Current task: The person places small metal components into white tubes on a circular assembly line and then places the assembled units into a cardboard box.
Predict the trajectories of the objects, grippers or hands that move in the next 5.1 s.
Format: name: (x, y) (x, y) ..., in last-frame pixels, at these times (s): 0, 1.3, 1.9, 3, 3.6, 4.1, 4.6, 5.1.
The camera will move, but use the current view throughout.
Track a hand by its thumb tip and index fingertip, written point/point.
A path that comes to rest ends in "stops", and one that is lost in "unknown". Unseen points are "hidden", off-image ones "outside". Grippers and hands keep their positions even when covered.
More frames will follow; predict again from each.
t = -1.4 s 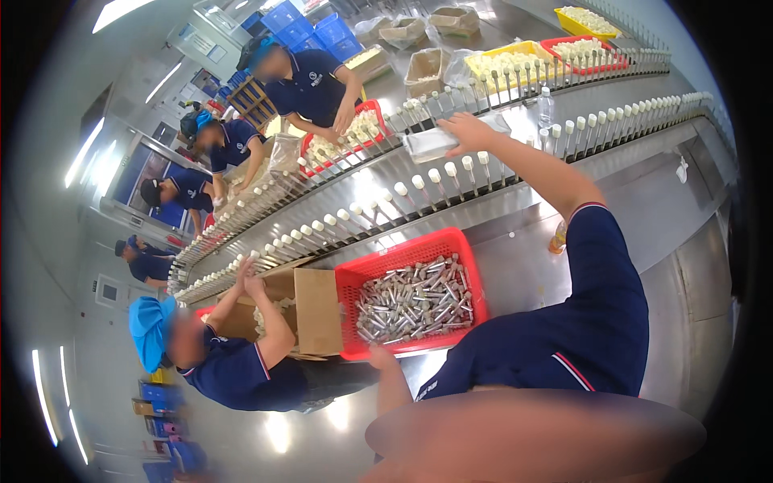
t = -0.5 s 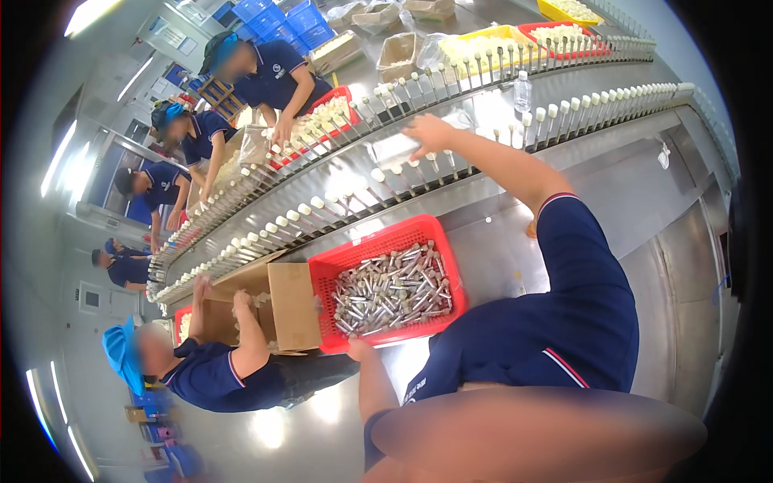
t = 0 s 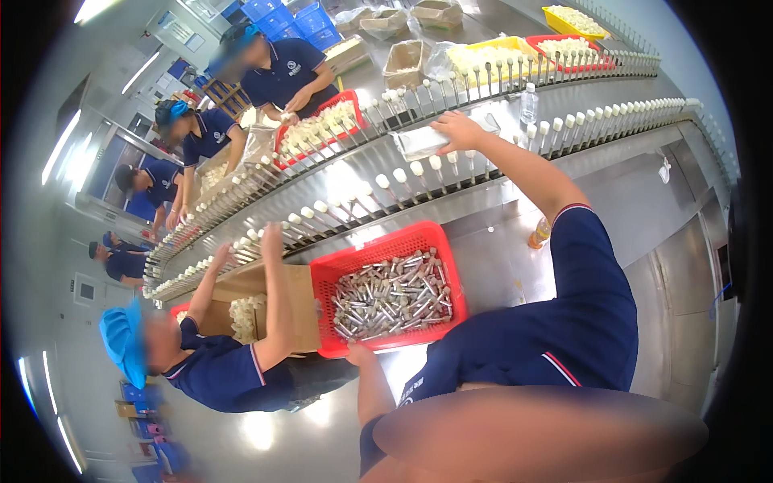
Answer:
plastic-wrapped silver block: (442, 136) (418, 157) (408, 163) (424, 154) (425, 154) (436, 151) (521, 171) (548, 252)
left hand: (352, 340)/(355, 344) (353, 340)/(352, 342) (354, 341)/(353, 343) (354, 344)/(352, 347) (352, 343)/(356, 347) (348, 339)/(329, 349) (454, 163)/(446, 152) (443, 111)/(435, 116)
right hand: (440, 157)/(432, 126) (416, 177)/(407, 150) (400, 184)/(391, 156) (421, 173)/(412, 147) (421, 174)/(413, 146) (436, 169)/(430, 141) (526, 195)/(536, 161) (543, 269)/(553, 247)

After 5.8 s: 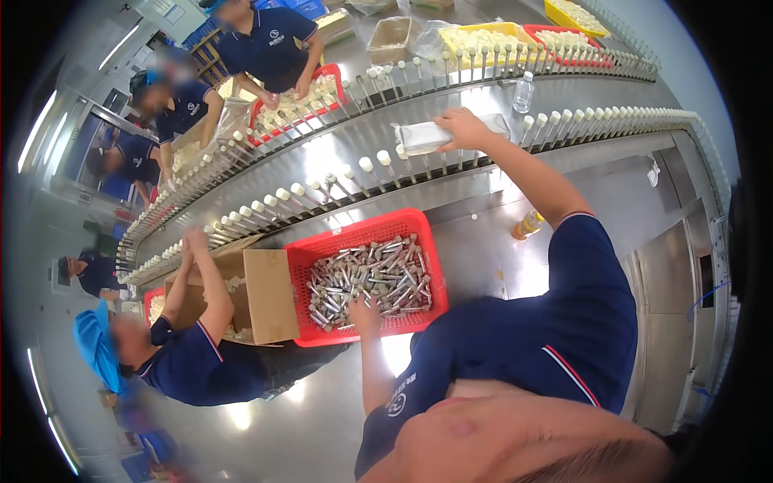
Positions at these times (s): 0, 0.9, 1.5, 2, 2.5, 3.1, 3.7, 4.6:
plastic-wrapped silver block: (447, 134) (456, 130) (451, 126) (488, 113) (459, 126) (490, 107) (483, 113) (587, 204)
metal spindle with grey tip: hidden (399, 160) (393, 169) (384, 182) stops
left hand: (372, 300)/(362, 299) (401, 167)/(392, 163) (380, 298)/(372, 300) (364, 304)/(352, 305) (375, 311)/(370, 315) (376, 314)/(372, 314) (377, 314)/(373, 316) (440, 115)/(440, 109)
right hand: (442, 153)/(436, 124) (455, 150)/(448, 120) (454, 143)/(449, 115) (484, 133)/(477, 104) (455, 145)/(451, 115) (482, 128)/(485, 95) (477, 133)/(477, 103) (582, 224)/(598, 200)

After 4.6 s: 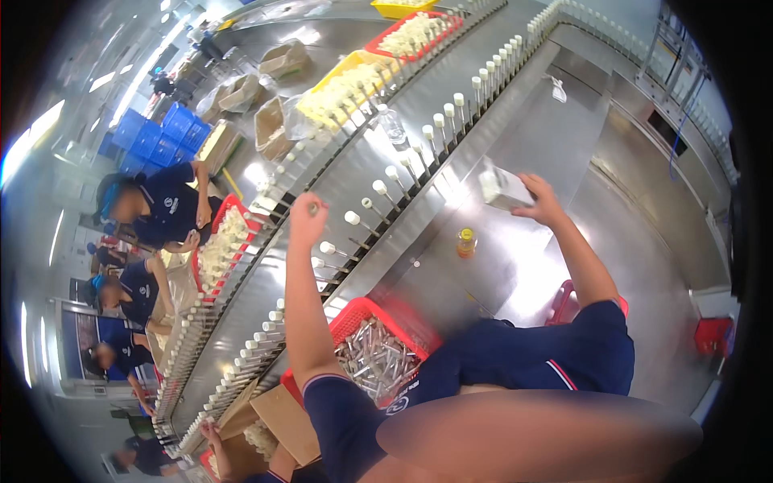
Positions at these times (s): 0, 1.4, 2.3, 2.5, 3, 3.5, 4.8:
plastic-wrapped silver block: (507, 190) (412, 138) (373, 156) (395, 154) (361, 171) (358, 167) (336, 193)
left hand: (323, 208)/(321, 201) (380, 361)/(375, 359) (389, 399)/(388, 400) (392, 395)/(391, 393) (389, 397)/(386, 397) (388, 393)/(386, 392) (362, 410)/(360, 409)
right hand: (513, 213)/(517, 176) (417, 153)/(403, 128) (388, 169)/(367, 143) (405, 169)/(383, 146) (371, 188)/(350, 161) (369, 185)/(347, 157) (343, 215)/(326, 189)

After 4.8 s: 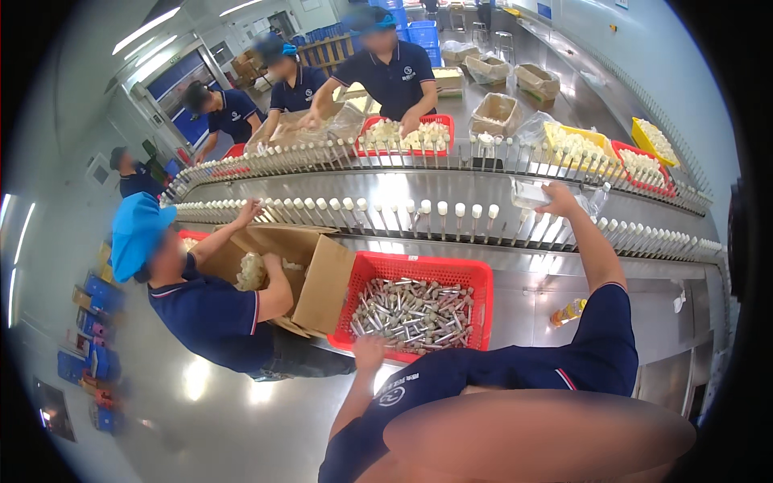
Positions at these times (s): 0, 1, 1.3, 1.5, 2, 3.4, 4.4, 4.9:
plastic-wrapped silver block: (546, 197) (499, 207) (516, 206) (493, 190) (500, 200) (487, 202) (475, 188) (492, 201)
right hand: (537, 213)/(541, 189) (490, 223)/(496, 196) (507, 221)/(512, 192) (488, 206)/(493, 176) (493, 215)/(500, 190) (481, 218)/(487, 191) (470, 204)/(476, 177) (486, 218)/(491, 191)

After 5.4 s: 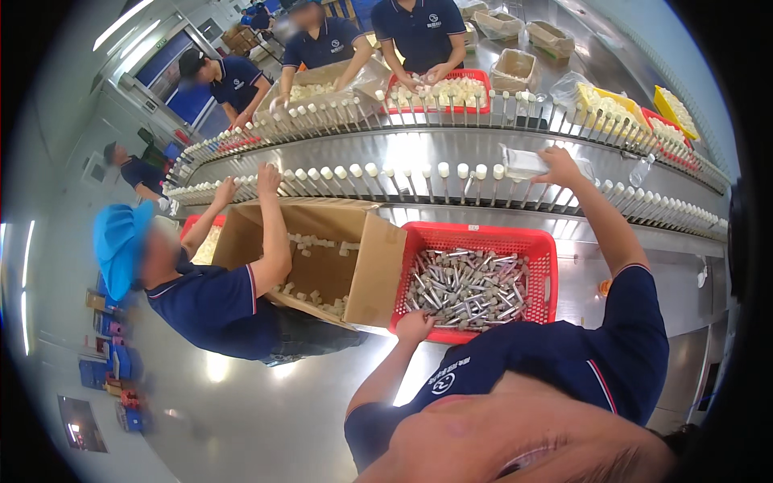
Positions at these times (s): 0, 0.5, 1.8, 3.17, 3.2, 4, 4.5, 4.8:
plastic-wrapped silver block: (542, 165) (545, 147) (571, 171) (549, 165) (551, 165) (555, 168) (546, 165) (564, 170)
right hand: (535, 184)/(538, 153) (542, 163)/(547, 135) (565, 186)/(568, 160) (541, 181)/(546, 154) (544, 182)/(549, 155) (552, 185)/(555, 157) (540, 182)/(544, 152) (563, 187)/(565, 160)

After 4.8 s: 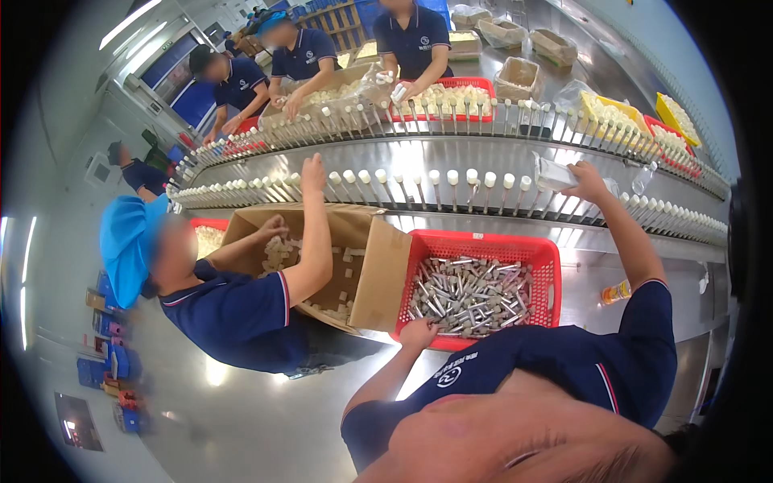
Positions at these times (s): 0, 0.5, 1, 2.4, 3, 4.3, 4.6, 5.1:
plastic-wrapped silver block: (568, 179) (548, 176) (554, 156) (571, 180) (557, 179) (564, 162) (573, 177) (557, 167)
right hand: (566, 195)/(569, 169) (541, 192)/(545, 162) (553, 174)/(557, 145) (568, 196)/(572, 167) (554, 196)/(556, 166) (563, 179)/(567, 151) (570, 193)/(573, 166) (554, 186)/(556, 156)

